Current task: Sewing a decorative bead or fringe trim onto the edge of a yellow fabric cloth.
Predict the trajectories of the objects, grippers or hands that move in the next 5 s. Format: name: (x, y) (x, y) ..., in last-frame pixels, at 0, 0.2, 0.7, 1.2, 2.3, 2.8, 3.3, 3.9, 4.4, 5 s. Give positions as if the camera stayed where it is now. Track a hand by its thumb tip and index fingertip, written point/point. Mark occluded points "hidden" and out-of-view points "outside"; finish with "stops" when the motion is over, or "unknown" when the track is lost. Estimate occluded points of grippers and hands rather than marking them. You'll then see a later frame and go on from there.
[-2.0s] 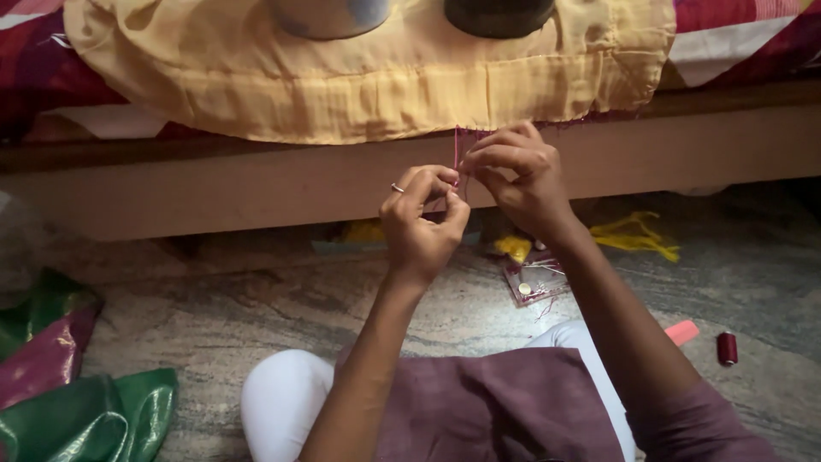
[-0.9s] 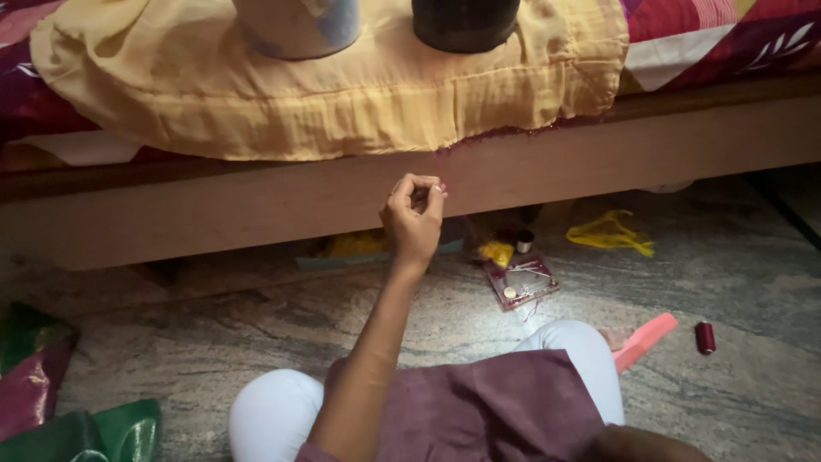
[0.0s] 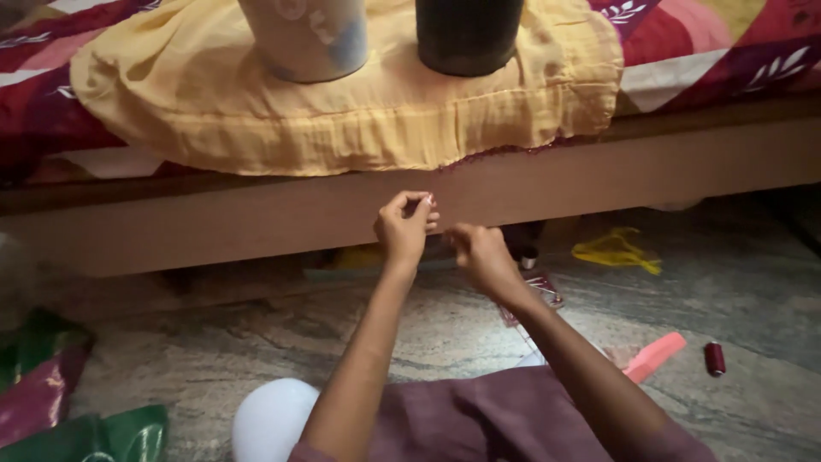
thin red thread: (434, 212) (437, 217) (433, 218) (435, 185) (435, 168) (438, 164) (440, 167) (432, 165) (439, 189) (437, 186)
left hand: (429, 197)/(431, 196) (427, 182)/(429, 182) (426, 185)/(427, 188) (429, 186)/(430, 187) (429, 154)/(429, 170) (432, 146)/(430, 165) (437, 166)/(435, 165) (428, 161)/(432, 160) (424, 197)/(421, 196) (425, 185)/(412, 178)
right hand: (458, 240)/(448, 234) (456, 255)/(446, 253) (455, 270)/(442, 257) (444, 179)/(437, 176) (448, 181)/(437, 173) (443, 174)/(443, 170) (446, 160)/(444, 168) (437, 167)/(438, 156) (451, 190)/(447, 190) (452, 181)/(448, 185)

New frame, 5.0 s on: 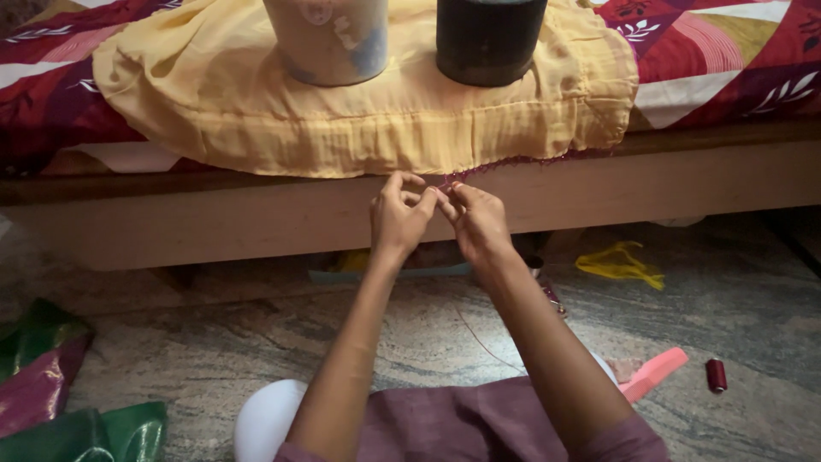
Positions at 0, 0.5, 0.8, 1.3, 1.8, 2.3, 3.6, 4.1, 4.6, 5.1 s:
thin red thread: (443, 190) (443, 191) (435, 179) (452, 174) (455, 173) (449, 179) (428, 195) (436, 220) stops
left hand: (430, 188)/(417, 181) (434, 193)/(429, 191) (424, 155)/(440, 183) (445, 179)/(449, 183) (448, 174)/(449, 170) (442, 179)/(443, 173) (419, 192)/(425, 194) (433, 183)/(435, 184) stops
right hand: (457, 185)/(454, 189) (453, 190)/(449, 194) (454, 197)/(443, 175) (457, 173)/(456, 174) (467, 173)/(468, 169) (453, 181)/(458, 175) (444, 190)/(443, 192) (458, 331)/(458, 331) outside outside

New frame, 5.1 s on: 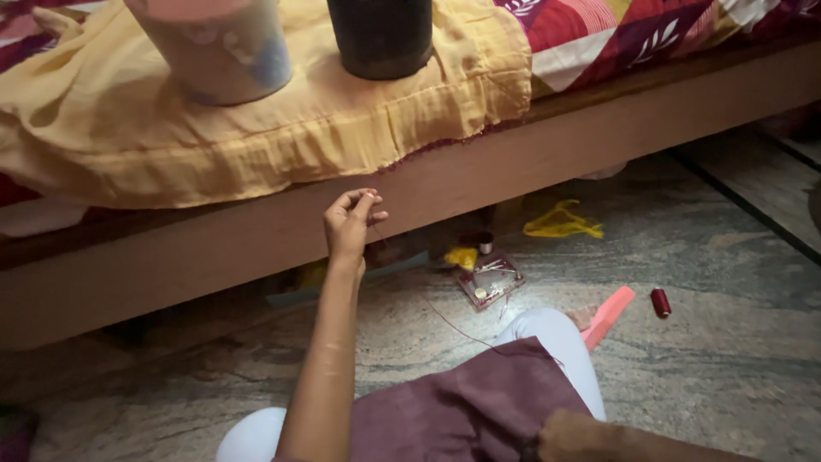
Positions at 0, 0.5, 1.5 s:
black-handled scissors: (529, 450) (483, 230) (454, 218)
right hand: (551, 460)/(551, 454) (496, 281)/(516, 265) (476, 260)/(493, 248)

